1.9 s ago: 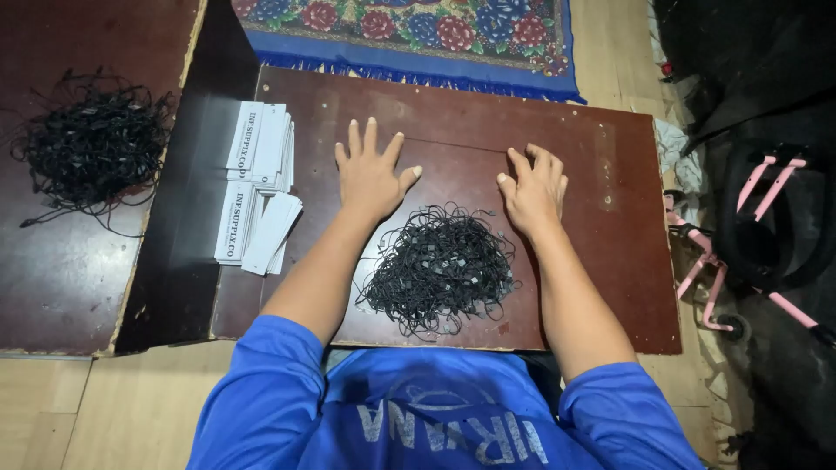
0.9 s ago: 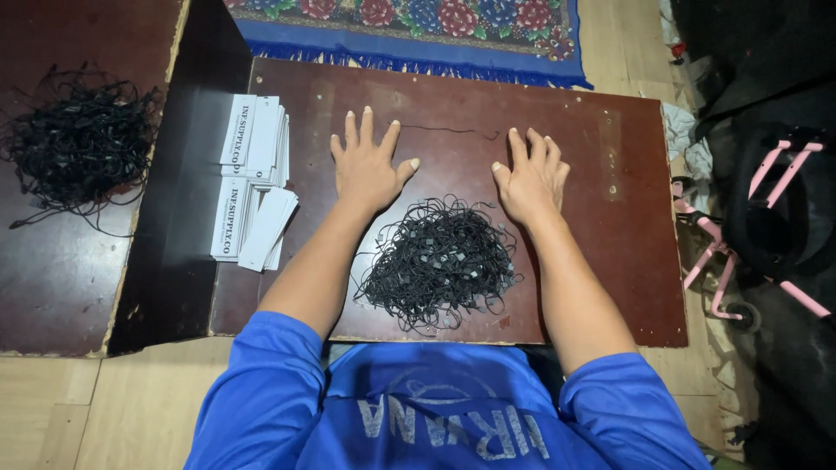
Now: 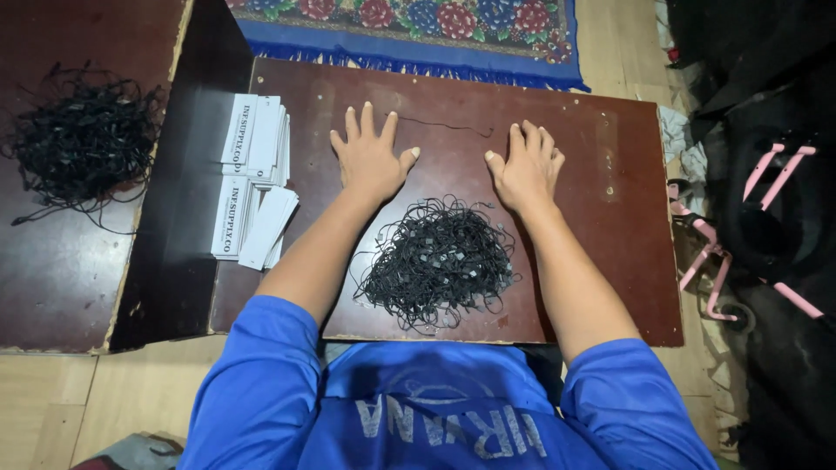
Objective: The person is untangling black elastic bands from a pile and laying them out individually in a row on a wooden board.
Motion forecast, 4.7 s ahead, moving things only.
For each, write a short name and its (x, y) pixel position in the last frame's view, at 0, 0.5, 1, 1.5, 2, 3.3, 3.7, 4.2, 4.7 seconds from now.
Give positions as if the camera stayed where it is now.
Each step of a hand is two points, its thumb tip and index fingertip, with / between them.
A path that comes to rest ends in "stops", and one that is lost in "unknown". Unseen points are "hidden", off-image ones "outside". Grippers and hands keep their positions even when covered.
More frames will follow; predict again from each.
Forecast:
black elastic band: hidden hidden hidden hidden hidden (421, 154) (421, 152) (435, 158) (453, 149)
left hand: (415, 150)/(393, 119) (416, 150)/(389, 114) (416, 152)/(393, 118) (415, 151)/(388, 109) (455, 181)/(453, 143) (367, 145)/(371, 131) (386, 162)/(387, 161) (412, 180)/(392, 149) (420, 171)/(395, 136)
right hand: (490, 156)/(514, 130) (490, 155)/(491, 127) (487, 155)/(500, 129) (498, 167)/(499, 165) (481, 189)/(492, 190) (511, 165)/(506, 161) (454, 158)/(438, 147) (474, 157)/(462, 149) (510, 172)/(508, 152)

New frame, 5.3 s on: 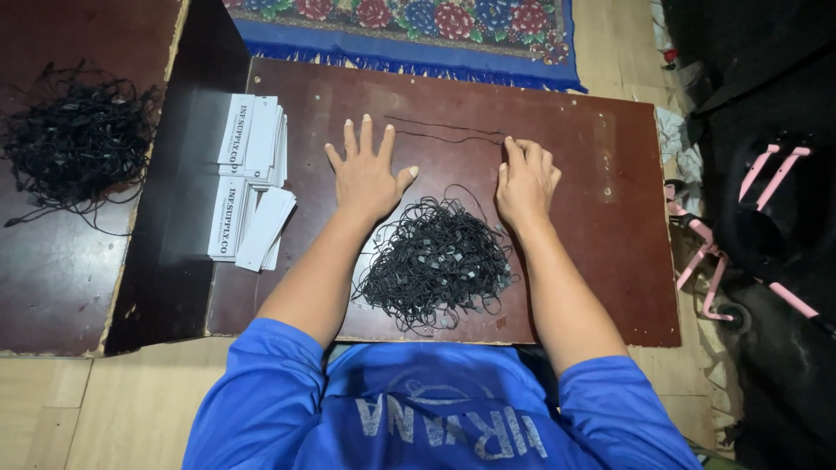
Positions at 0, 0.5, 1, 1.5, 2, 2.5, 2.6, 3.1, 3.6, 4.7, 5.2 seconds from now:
black elastic band: hidden hidden hidden hidden hidden hidden hidden (476, 198) (487, 194) (447, 161) (445, 162)
left hand: (416, 169)/(390, 132) (417, 171)/(393, 135) (419, 172)/(396, 124) (438, 178)/(420, 142) (423, 168)/(427, 135) (426, 181)/(424, 172) (437, 191)/(437, 170) (466, 203)/(468, 164) (479, 222)/(482, 219) (397, 158)/(388, 156) (389, 165)/(393, 162)
right hand: (504, 168)/(508, 143) (482, 169)/(499, 142) (486, 167)/(505, 133) (464, 182)/(472, 149) (494, 174)/(487, 166) (492, 227)/(495, 215) (498, 229)/(500, 215) (485, 195)/(486, 184) (513, 169)/(506, 169) (499, 174)/(496, 166) (500, 176)/(491, 166)

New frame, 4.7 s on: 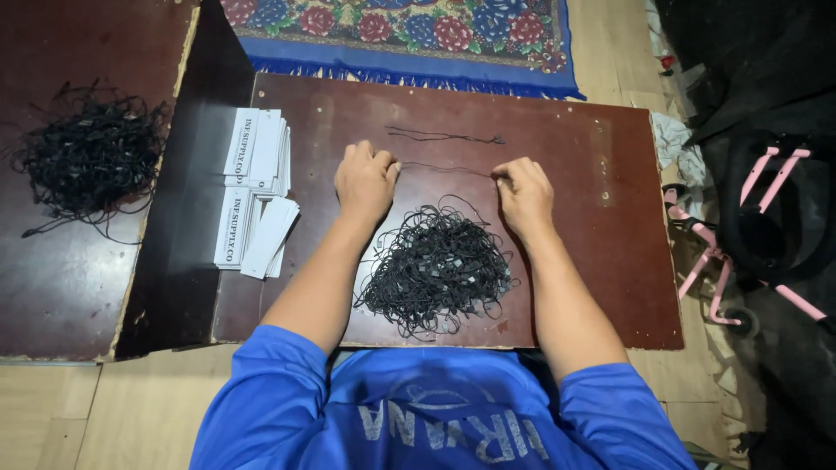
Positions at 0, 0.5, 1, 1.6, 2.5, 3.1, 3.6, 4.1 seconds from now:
black elastic band: (447, 168) (445, 170) (443, 162) (444, 158) (447, 143) (445, 138) hidden hidden
black elastic band: hidden hidden hidden hidden hidden hidden (417, 193) (444, 197)
left hand: (398, 167)/(389, 165) (391, 173)/(394, 171) (399, 185)/(389, 156) (399, 188)/(388, 153) (415, 174)/(392, 143) (421, 202)/(414, 196) (408, 180)/(405, 174) (433, 192)/(437, 188)
right hand: (498, 181)/(495, 173) (499, 183)/(490, 173) (490, 186)/(495, 166) (486, 187)/(502, 153) (479, 176)/(502, 148) (495, 170)/(516, 141) (504, 170)/(515, 146) (453, 207)/(451, 195)

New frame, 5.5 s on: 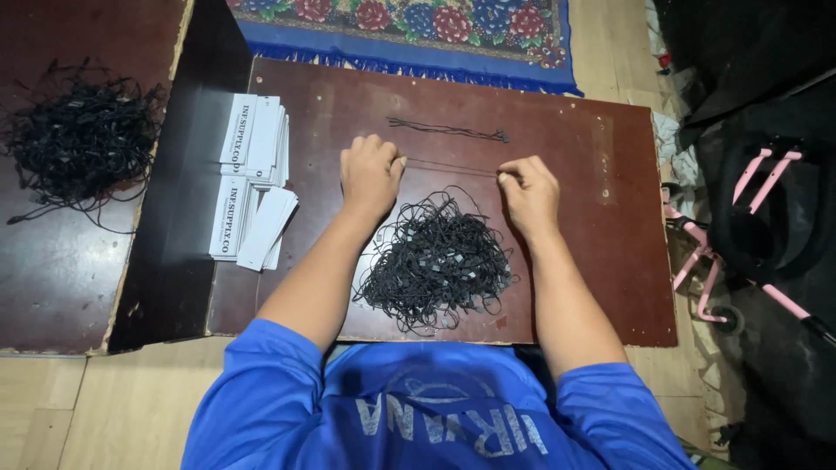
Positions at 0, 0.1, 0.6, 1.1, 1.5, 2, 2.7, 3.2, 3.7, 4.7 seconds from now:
black elastic band: (451, 164) (449, 164) (452, 166) (449, 154) (450, 142) (445, 143) (449, 137) (450, 138) (453, 138) hidden
left hand: (403, 161)/(395, 162) (401, 161)/(394, 161) (397, 179)/(393, 173) (415, 174)/(386, 141) (416, 170)/(388, 133) (403, 167)/(387, 136) (411, 169)/(391, 134) (437, 181)/(427, 147) (446, 184)/(436, 150) (416, 198)/(418, 197)
right hand: (502, 176)/(500, 168) (498, 174)/(498, 167) (516, 179)/(505, 172) (506, 180)/(508, 168) (496, 179)/(507, 155) (490, 179)/(497, 160) (484, 174)/(502, 147) (471, 181)/(483, 153) (464, 187)/(472, 156) (473, 188)/(464, 182)

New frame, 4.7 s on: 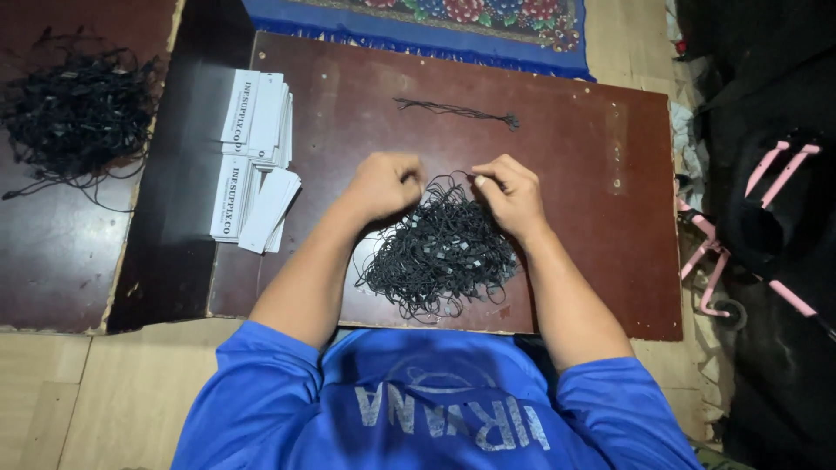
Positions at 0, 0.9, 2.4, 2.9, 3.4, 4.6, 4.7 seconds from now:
black elastic band: hidden (451, 185) (457, 149) (452, 143) (454, 145) (461, 134) (462, 133)
left hand: (420, 186)/(422, 185) (448, 188)/(452, 173) (402, 149)/(398, 144) (394, 165)/(394, 154) (412, 173)/(399, 148) (435, 173)/(420, 137) (435, 172)/(419, 135)
right hand: (479, 177)/(470, 171) (458, 193)/(452, 183) (516, 160)/(516, 154) (515, 168)/(507, 165) (518, 166)/(511, 160) (495, 167)/(512, 142) (495, 167)/(512, 142)

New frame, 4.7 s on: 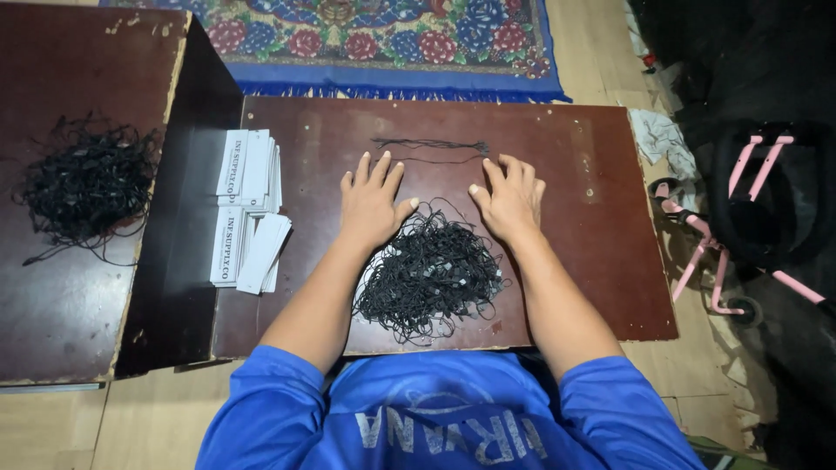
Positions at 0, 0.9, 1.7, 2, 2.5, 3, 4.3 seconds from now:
left hand: (417, 200)/(399, 168) (425, 202)/(411, 170) (397, 181)/(398, 164) (406, 200)/(407, 193) (437, 255)/(438, 238) (430, 220)/(432, 226) (433, 208)/(435, 206)
right hand: (473, 189)/(487, 165) (457, 194)/(463, 166) (467, 196)/(462, 189) (470, 192)/(466, 184) (473, 191)/(468, 183) (449, 212)/(443, 210) (468, 200)/(459, 185)

